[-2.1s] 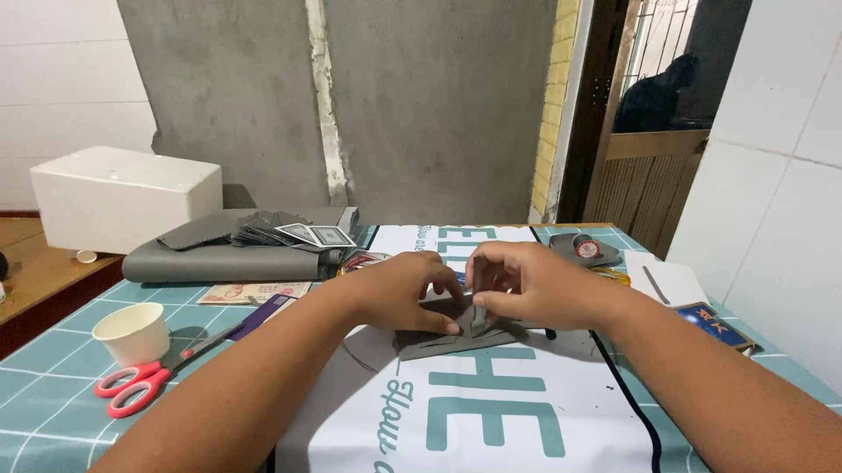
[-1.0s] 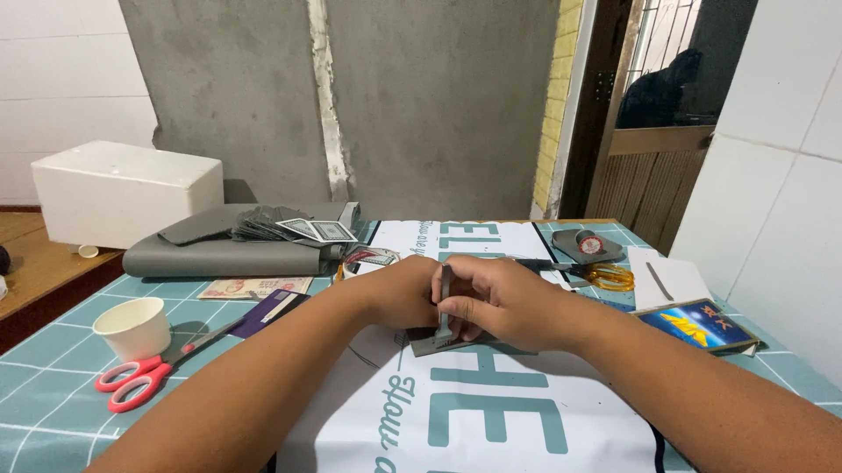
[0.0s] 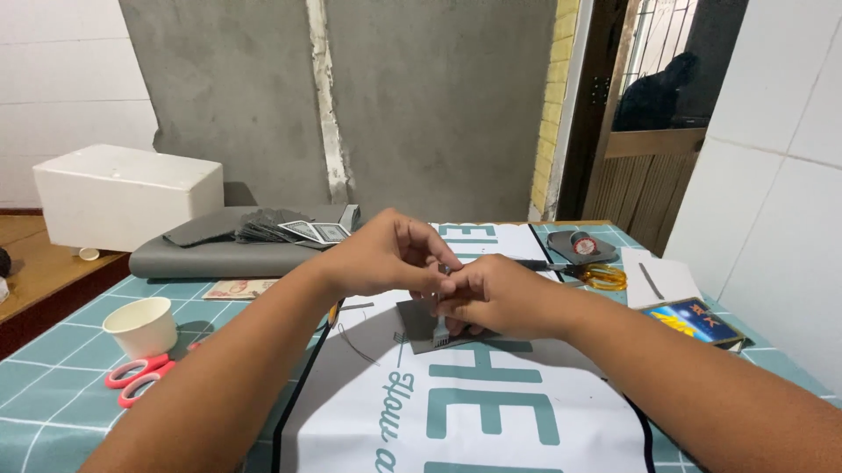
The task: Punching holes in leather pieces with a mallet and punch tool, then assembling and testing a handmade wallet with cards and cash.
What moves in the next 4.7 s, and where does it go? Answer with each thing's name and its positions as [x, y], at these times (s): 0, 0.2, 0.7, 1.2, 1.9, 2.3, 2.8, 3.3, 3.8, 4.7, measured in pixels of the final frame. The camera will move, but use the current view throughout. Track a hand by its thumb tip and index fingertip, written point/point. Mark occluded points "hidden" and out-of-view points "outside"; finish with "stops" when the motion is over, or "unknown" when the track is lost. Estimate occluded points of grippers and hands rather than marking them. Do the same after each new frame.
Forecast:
small black mallet: [537, 267] [537, 267] [537, 267] [530, 284] [553, 120] [615, 99] [560, 161] [521, 206] [491, 240] hidden
left hand: [448, 292]/[456, 275] [447, 304]/[449, 285] [446, 307]/[442, 303] [445, 311]/[441, 311] [447, 305]/[423, 306] [447, 308]/[421, 307] [448, 308]/[422, 308] [448, 316]/[427, 313] stops
right hand: [442, 315]/[438, 322] [442, 312]/[440, 320] [487, 266]/[485, 276] [545, 300]/[574, 312] [595, 188]/[574, 212] [626, 141]/[592, 179] [668, 91]/[624, 128] [581, 219]/[547, 259] [583, 265]/[548, 285] [688, 61]/[646, 113]

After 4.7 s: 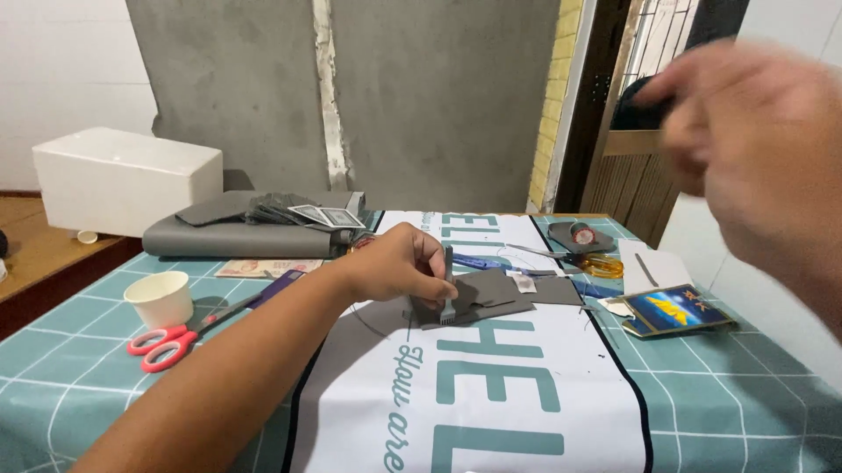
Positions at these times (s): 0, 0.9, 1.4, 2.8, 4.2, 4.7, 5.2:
gray leather wallet piece: [474, 297] [474, 297] [474, 297] [441, 307] [444, 293] [453, 287] [463, 301]
metal pronged punch tool: [449, 284] [448, 288] [450, 284] [453, 280] [466, 274] [486, 260] [488, 259]
small black mallet: hidden [498, 271] [613, 33] [470, 218] [476, 201] [488, 191] [502, 185]
left hand: [454, 296]/[436, 289] [447, 299]/[439, 293] [455, 304]/[438, 294] [458, 307]/[452, 295] [437, 317]/[432, 274] [433, 253]/[421, 265] [495, 272]/[488, 258]
right hand: [695, 48]/[654, 98] [572, 273]/[557, 314] [648, 102]/[614, 143] [483, 277]/[502, 255] [458, 277]/[488, 256] [480, 270]/[512, 249] [488, 266]/[525, 242]

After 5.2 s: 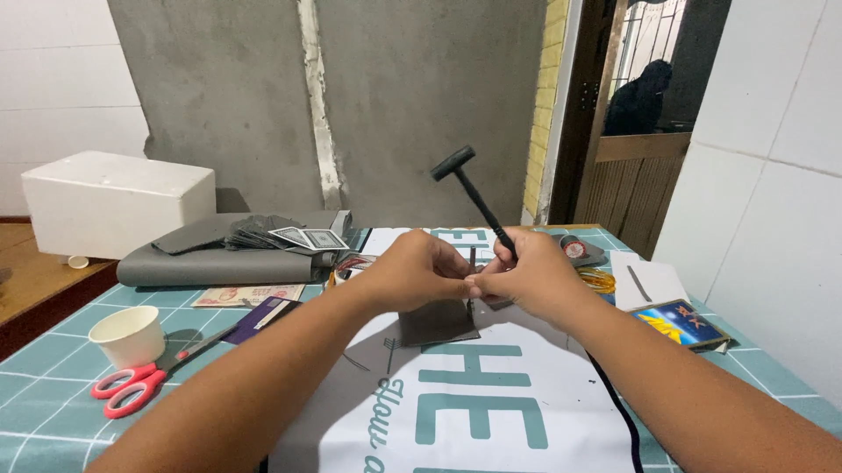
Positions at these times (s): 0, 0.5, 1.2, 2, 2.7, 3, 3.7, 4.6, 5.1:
small black mallet: [482, 205] [505, 191] [514, 240] [509, 234] [519, 235] [523, 235] [511, 235] [702, 13] [586, 147]
left hand: [478, 295]/[471, 279] [471, 300]/[468, 294] [475, 297]/[466, 298] [478, 303]/[463, 304] stops
right hand: [471, 288]/[508, 263] [539, 230]/[527, 252] [562, 256]/[572, 299] [571, 239]/[557, 264] [576, 230]/[568, 257] [574, 246]/[570, 278] [555, 250]/[570, 294] [698, 48]/[677, 99] [560, 234]/[554, 250]

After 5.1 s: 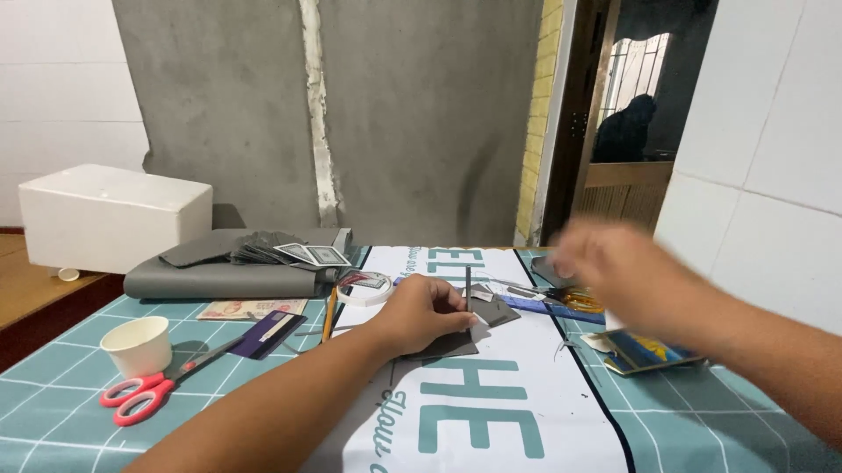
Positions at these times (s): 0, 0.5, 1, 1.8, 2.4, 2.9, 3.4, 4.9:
small black mallet: [576, 178] [509, 253] [512, 224] [572, 151] [647, 61] [537, 161] [705, 48] [517, 255]
right hand: [553, 254]/[548, 269] [554, 268]/[554, 295] [590, 236]/[565, 257] [644, 178]/[628, 173] [671, 112]/[650, 150] [602, 191]/[587, 206] [690, 91]/[666, 126] [546, 270]/[582, 308]

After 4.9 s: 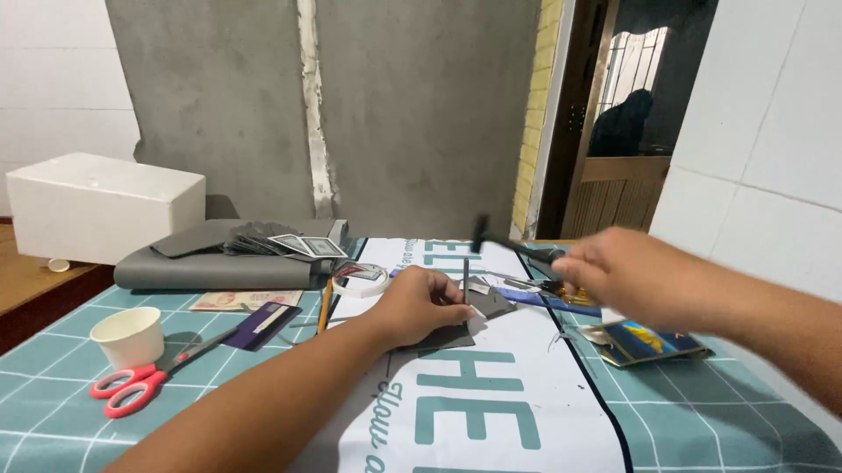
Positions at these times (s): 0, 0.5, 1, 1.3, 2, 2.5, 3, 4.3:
metal pronged punch tool: [466, 289] [468, 291] [470, 290] [467, 290] [468, 299] [469, 294] [472, 294] [476, 312]
small black mallet: [518, 248] [514, 230] [524, 177] [487, 272] [517, 303] stops
left hand: [473, 313]/[459, 314] [473, 315]/[456, 312] [468, 311]/[466, 307] [466, 306]/[465, 307] [460, 309]/[463, 302] [457, 333]/[462, 309] [462, 338]/[464, 314] [463, 341]/[461, 317]
right hand: [548, 264]/[583, 301] [579, 250]/[565, 269] [553, 202]/[554, 218] [507, 272]/[520, 293] [460, 256]/[454, 243] [460, 295]/[461, 291] [463, 311]/[472, 314] [479, 319]/[478, 323]

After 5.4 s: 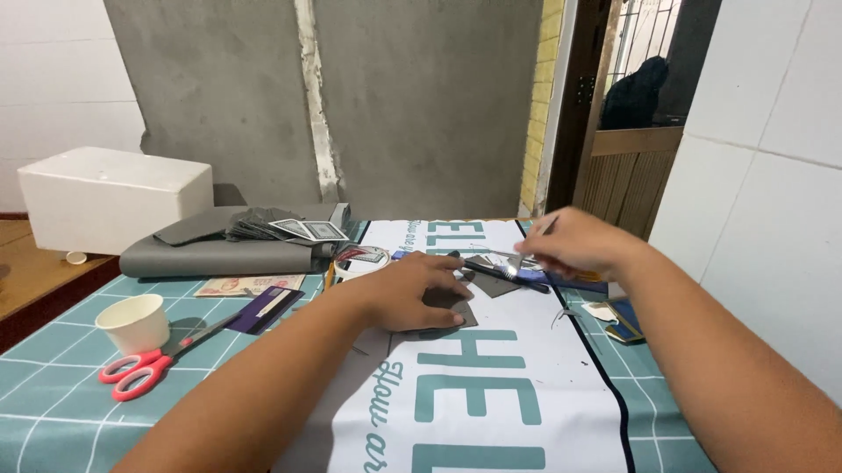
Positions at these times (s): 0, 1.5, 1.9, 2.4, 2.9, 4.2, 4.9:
gray leather wallet piece: [439, 309] [437, 292] [437, 292] [467, 226] [462, 257] [477, 244] [464, 239]
metal pronged punch tool: [531, 246] [509, 299] stops
left hand: [465, 320]/[467, 295] [452, 257]/[452, 248] [453, 259]/[456, 247] [441, 226]/[413, 186] [435, 232]/[447, 230] [415, 220]/[425, 232] [410, 232]/[414, 224]
right hand: [522, 249]/[527, 261] [484, 252]/[474, 248] [480, 254]/[475, 248] [513, 203]/[514, 197] [481, 228]/[485, 193] [536, 201]/[520, 206] [514, 217]/[504, 219]

